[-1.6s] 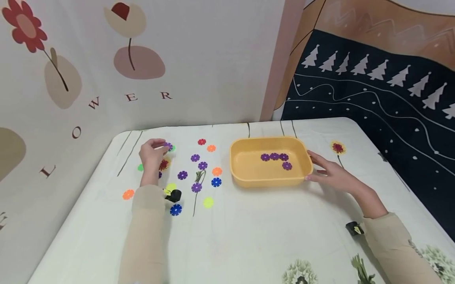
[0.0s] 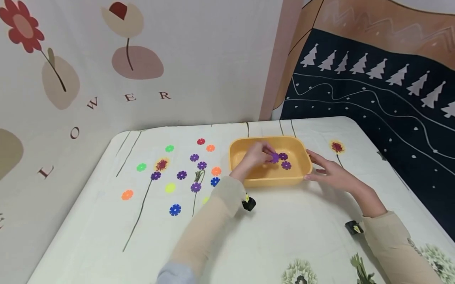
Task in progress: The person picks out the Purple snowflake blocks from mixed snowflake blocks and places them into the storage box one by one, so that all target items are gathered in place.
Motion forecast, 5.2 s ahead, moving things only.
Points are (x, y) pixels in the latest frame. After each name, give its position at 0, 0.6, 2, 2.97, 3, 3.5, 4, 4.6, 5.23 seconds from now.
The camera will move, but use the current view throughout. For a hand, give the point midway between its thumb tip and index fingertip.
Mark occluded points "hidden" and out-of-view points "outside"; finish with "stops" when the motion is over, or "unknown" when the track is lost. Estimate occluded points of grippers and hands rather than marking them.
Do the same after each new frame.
purple snowflake block: (156, 176) (156, 176) (156, 176) (155, 177) (155, 176) (161, 162) (191, 144) (238, 141) (265, 158)
left hand: (267, 156) (268, 160) (143, 158) (145, 175) (145, 174) (149, 159) (180, 142) (227, 138) (255, 155)

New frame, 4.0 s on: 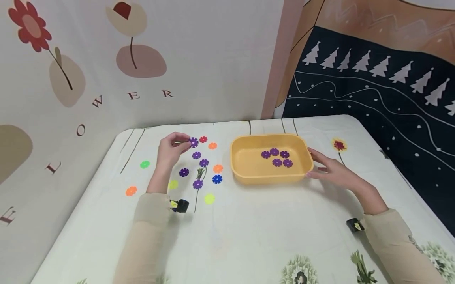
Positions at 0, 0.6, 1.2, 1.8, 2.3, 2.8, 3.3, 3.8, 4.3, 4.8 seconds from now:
purple snowflake block: (193, 142) (239, 139) (266, 156) (266, 164) stops
purple snowflake block: (184, 172) (184, 172) (184, 172) (184, 172) (184, 172) (184, 172) (184, 172) (184, 172) (187, 162) (208, 146)
left hand: (183, 140) (229, 136) (257, 153) (256, 158) (242, 142) (195, 148) (172, 167) (175, 170) (176, 160) (199, 143)

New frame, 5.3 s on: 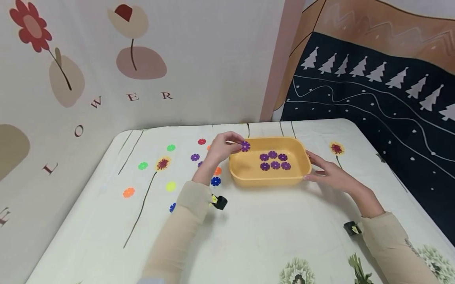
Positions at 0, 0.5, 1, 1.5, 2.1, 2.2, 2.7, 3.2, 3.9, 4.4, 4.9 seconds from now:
purple snowflake block: (245, 146) (276, 158) (288, 170) (286, 173) stops
purple snowflake block: (195, 157) (195, 157) (195, 157) (195, 157) (195, 157) (195, 157) (195, 157) (195, 157) (195, 157) (194, 157) (201, 147)
left hand: (236, 143) (267, 156) (281, 167) (278, 170) (270, 156) (265, 150) (231, 133) (198, 137) (187, 152) (188, 156) (194, 145)

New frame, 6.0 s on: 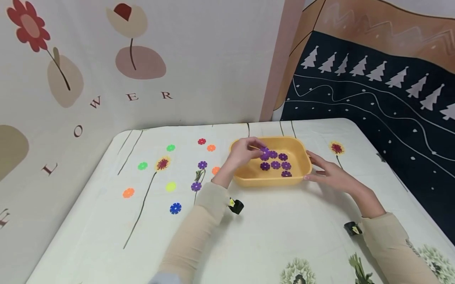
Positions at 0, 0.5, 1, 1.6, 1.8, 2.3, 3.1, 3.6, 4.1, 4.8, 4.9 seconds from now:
purple snowflake block: (265, 152) (275, 168) (273, 174) stops
purple snowflake block: (202, 165) (202, 165) (202, 165) (202, 165) (202, 165) (202, 165) (203, 165) (205, 155) (227, 146) (261, 164) (261, 168)
left hand: (258, 149) (268, 166) (267, 170) (239, 146) (221, 142) (194, 150) (194, 163) (196, 153) (218, 143) (253, 161) (254, 164)

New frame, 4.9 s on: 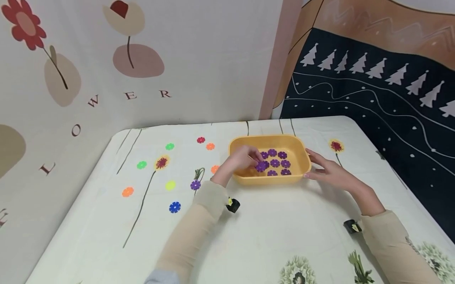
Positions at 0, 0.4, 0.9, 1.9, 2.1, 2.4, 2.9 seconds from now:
purple snowflake block: (196, 185) (196, 185) (196, 185) (195, 185) (199, 179) (219, 158) (250, 148)
left hand: (253, 163) (252, 169) (238, 153) (189, 183) (191, 176) (210, 155) (240, 146)

